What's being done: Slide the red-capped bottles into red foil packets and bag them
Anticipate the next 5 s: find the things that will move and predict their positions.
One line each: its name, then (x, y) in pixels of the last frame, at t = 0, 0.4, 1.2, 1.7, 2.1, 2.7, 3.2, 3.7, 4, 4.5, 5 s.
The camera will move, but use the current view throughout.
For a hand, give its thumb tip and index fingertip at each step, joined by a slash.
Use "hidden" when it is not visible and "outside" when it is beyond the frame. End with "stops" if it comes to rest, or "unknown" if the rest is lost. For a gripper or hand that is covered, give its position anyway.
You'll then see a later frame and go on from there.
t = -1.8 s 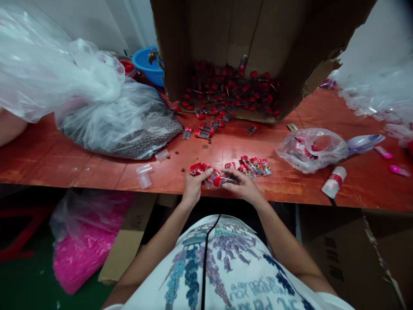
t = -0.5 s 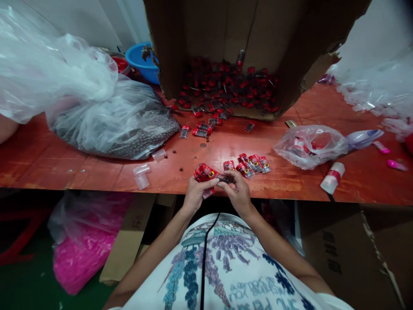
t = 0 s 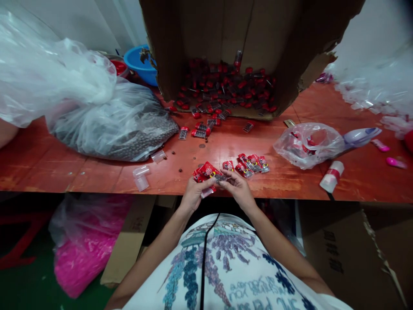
stack of red foil packets: (203, 173) (205, 173) (197, 167) (190, 165) (187, 167) (186, 166) (185, 166) (185, 167) (188, 167) (195, 171) (204, 173)
red-capped bottle: (221, 176) (221, 174) (228, 169) (228, 169) hidden hidden hidden hidden hidden hidden hidden
red-capped bottle: (248, 127) (248, 127) (248, 127) (231, 136) (214, 163) (212, 175) (213, 177) (211, 175) (213, 174) (215, 176) (218, 175)
left hand: (216, 180)/(213, 174) (219, 179)/(217, 174) (209, 166)/(204, 164) (197, 161)/(195, 160) (195, 162)/(192, 161) (199, 164)/(195, 163) (199, 165)/(194, 164) (201, 166)/(196, 164) (203, 168)/(198, 164) (211, 178)/(203, 162) (216, 178)/(214, 173)
right hand: (221, 183)/(220, 171) (224, 179)/(225, 173) (228, 153)/(223, 150) (229, 138)/(228, 134) (214, 170)/(211, 157) (216, 180)/(210, 168) (216, 182)/(212, 172) (219, 180)/(213, 170) (219, 178)/(216, 168) (215, 182)/(215, 173) (215, 184)/(214, 169)

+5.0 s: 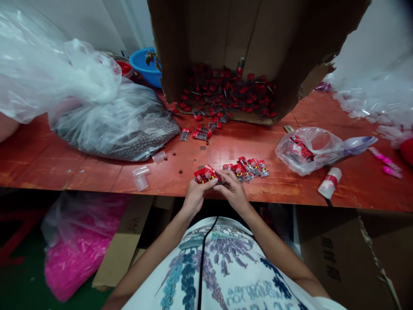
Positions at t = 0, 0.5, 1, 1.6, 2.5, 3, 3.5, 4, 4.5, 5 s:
stack of red foil packets: (204, 175) (197, 175) (188, 169) (183, 169) (201, 167) (201, 168) (200, 165) (205, 166) (209, 166) (215, 169)
red-capped bottle: (218, 177) (229, 164) hidden hidden hidden hidden hidden hidden hidden hidden
red-capped bottle: hidden hidden hidden (210, 149) (215, 177) (218, 174) (219, 176) (222, 177) stops
left hand: (217, 180)/(214, 175) (199, 167)/(202, 164) (190, 164)/(190, 163) (182, 165)/(181, 166) (205, 164)/(201, 165) (210, 169)/(204, 167) (211, 170)/(206, 166) (215, 175)/(210, 161) (219, 175)/(212, 162) (221, 175)/(218, 168)
right hand: (215, 186)/(214, 171) (230, 169)/(230, 161) (206, 152)/(201, 148) (208, 150)/(206, 142) (215, 175)/(213, 165) (214, 178)/(215, 173) (217, 181)/(219, 168) (219, 183)/(221, 174) (222, 182)/(223, 174) (225, 183)/(224, 170)

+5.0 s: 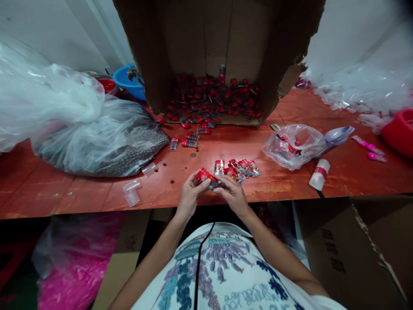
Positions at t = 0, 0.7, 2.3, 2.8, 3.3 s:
large cardboard box: (215, 50) (215, 50) (215, 50) (210, 52) (208, 56)
bunch of bottles in red foil packets: (239, 170) (228, 170) hidden hidden hidden
left hand: (211, 182)/(207, 174) (232, 187)/(220, 159) (159, 118)/(158, 104) outside unknown
right hand: (216, 189)/(214, 176) (233, 170)/(237, 159) (245, 144)/(244, 143) (225, 116)/(222, 119) (230, 112)/(225, 110)

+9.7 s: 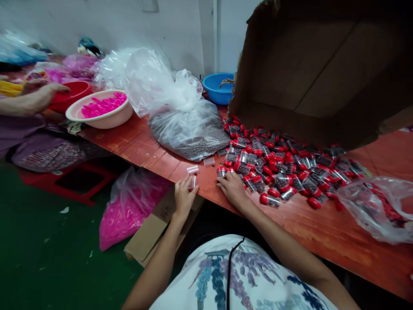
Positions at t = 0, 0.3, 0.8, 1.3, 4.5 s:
empty clear plastic bottle: (193, 182) (196, 182) (199, 179) hidden (209, 168)
left hand: (197, 186)/(194, 176) (199, 186)/(199, 176) (201, 183)/(203, 173) (212, 171)/(212, 163) (243, 205)/(243, 197)
right hand: (219, 184)/(217, 181) (218, 183)/(215, 180) (219, 162)/(219, 163) (218, 160)/(215, 155) (400, 221)/(386, 208)

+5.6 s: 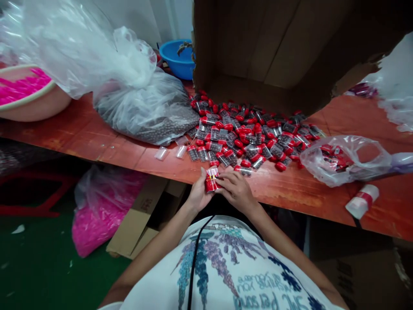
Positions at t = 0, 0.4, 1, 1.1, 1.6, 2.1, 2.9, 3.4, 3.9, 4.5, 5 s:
stack of red foil packets: (212, 179) (216, 186) (211, 190) (210, 188) (197, 180) (195, 200) (191, 194) (168, 192) (166, 164) (170, 165) (170, 165)
small bunch of red foil packets: hidden hidden hidden hidden hidden hidden hidden (236, 186) (202, 183) (221, 182) (226, 179)
red-capped bottle: (243, 171) (243, 171) (243, 171) (243, 171) (243, 171) (243, 171) (243, 171) (243, 171) (243, 171) (242, 171) (235, 181)
left hand: (204, 168)/(218, 169) (207, 173)/(221, 179) (201, 175)/(214, 181) (200, 175)/(213, 179) (197, 180)/(190, 171) (195, 185)/(204, 185) (190, 188)/(193, 178) (164, 185)/(169, 178) (160, 160)/(161, 155) (228, 185)/(230, 180) (236, 181)/(233, 177)
right hand: (218, 190)/(213, 182) (214, 197)/(211, 185) (215, 190)/(209, 182) (211, 195)/(207, 184) (212, 182)/(209, 175) (202, 191)/(197, 184) (194, 196)/(198, 194) (221, 171)/(226, 172) (198, 190)/(201, 190) (238, 174)/(236, 170) (239, 183)/(239, 189)

